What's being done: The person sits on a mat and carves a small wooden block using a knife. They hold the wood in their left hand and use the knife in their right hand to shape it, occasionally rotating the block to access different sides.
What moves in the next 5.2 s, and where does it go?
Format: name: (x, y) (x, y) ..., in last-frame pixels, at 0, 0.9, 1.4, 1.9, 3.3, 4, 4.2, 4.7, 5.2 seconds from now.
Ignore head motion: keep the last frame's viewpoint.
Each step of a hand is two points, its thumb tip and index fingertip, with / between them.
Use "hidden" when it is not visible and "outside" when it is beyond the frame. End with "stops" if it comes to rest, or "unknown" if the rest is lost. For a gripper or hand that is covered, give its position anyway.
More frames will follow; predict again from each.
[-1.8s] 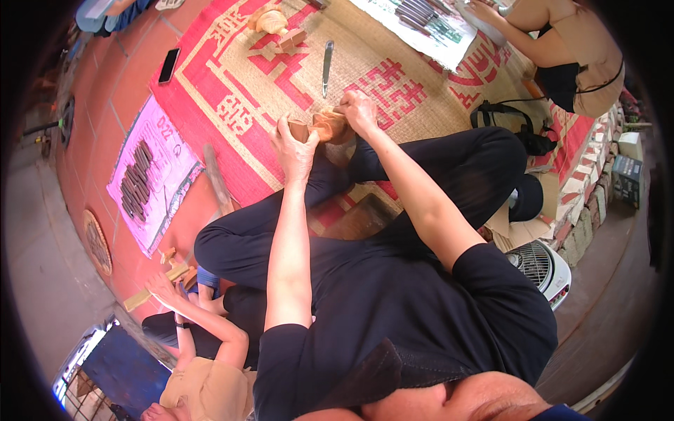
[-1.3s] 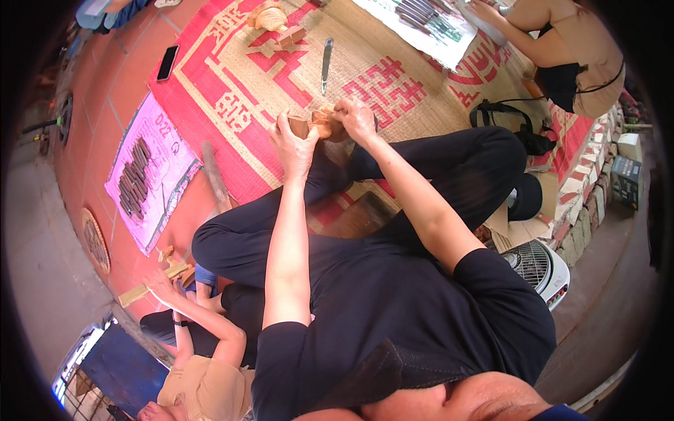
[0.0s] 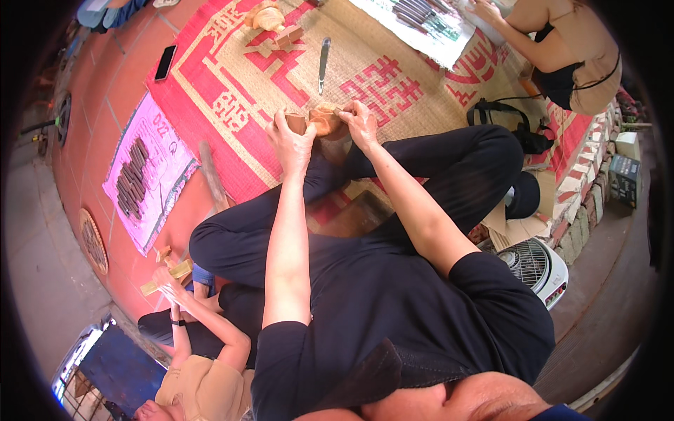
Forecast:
brown carved wooden figurine: (318, 122) (318, 123) (318, 122) (313, 118) (329, 132) stops
small piece of sandpaper: (337, 112) (338, 116) (338, 115) (356, 110) (356, 109) (333, 111) (353, 106) (333, 110) (336, 107)
left hand: (313, 127)/(283, 109) (311, 127)/(283, 109) (312, 125)/(282, 110) (301, 116)/(264, 110) (308, 132)/(300, 132) stops
right hand: (339, 112)/(347, 112) (336, 116)/(344, 116) (339, 117)/(345, 116) (357, 109)/(360, 112) (356, 107)/(358, 109) (336, 113)/(342, 108) (349, 110)/(354, 107) (338, 113)/(344, 106) (338, 108)/(347, 105)

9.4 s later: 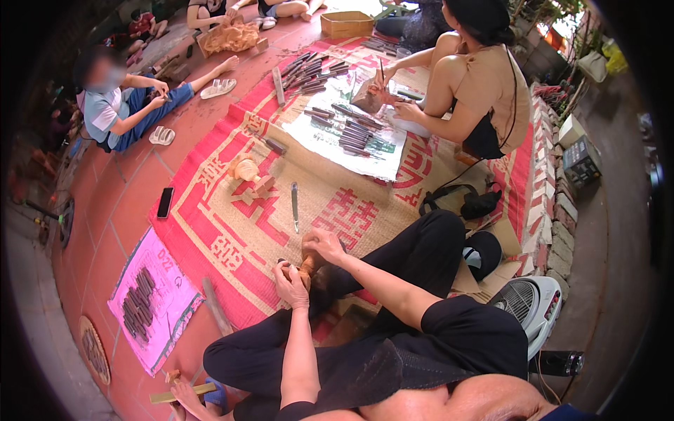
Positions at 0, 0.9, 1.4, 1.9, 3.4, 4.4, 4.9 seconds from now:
small piece of sandpaper: hidden (305, 245) (310, 246) (325, 239) hidden hidden hidden
right hand: (307, 245)/(312, 238) (307, 246)/(311, 241) (315, 246)/(322, 241) (320, 240)/(327, 238) (310, 244)/(314, 239) (303, 248)/(306, 243) (309, 247)/(310, 241)

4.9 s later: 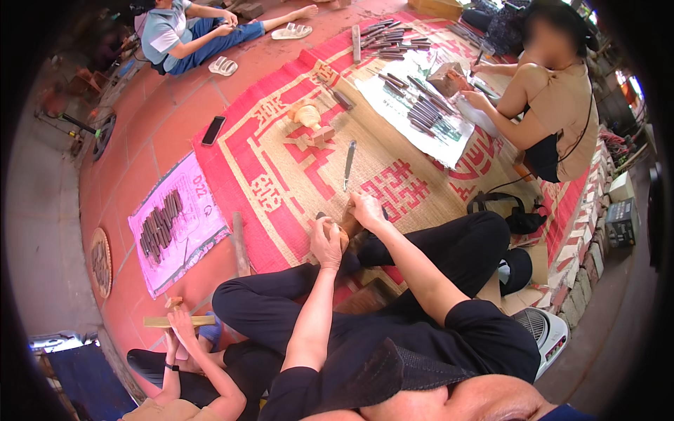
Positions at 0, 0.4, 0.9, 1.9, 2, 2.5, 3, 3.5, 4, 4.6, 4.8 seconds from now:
small piece of sandpaper: hidden hidden hidden hidden hidden (351, 207) (356, 206) (369, 204) (359, 209) (370, 206) (363, 210)
right hand: (352, 208)/(354, 203) (351, 205)/(355, 201) (348, 206)/(349, 199) (348, 208)/(353, 203) (351, 209)/(357, 204) (352, 209)/(359, 203) (358, 207)/(365, 204) (366, 206)/(373, 205) stops

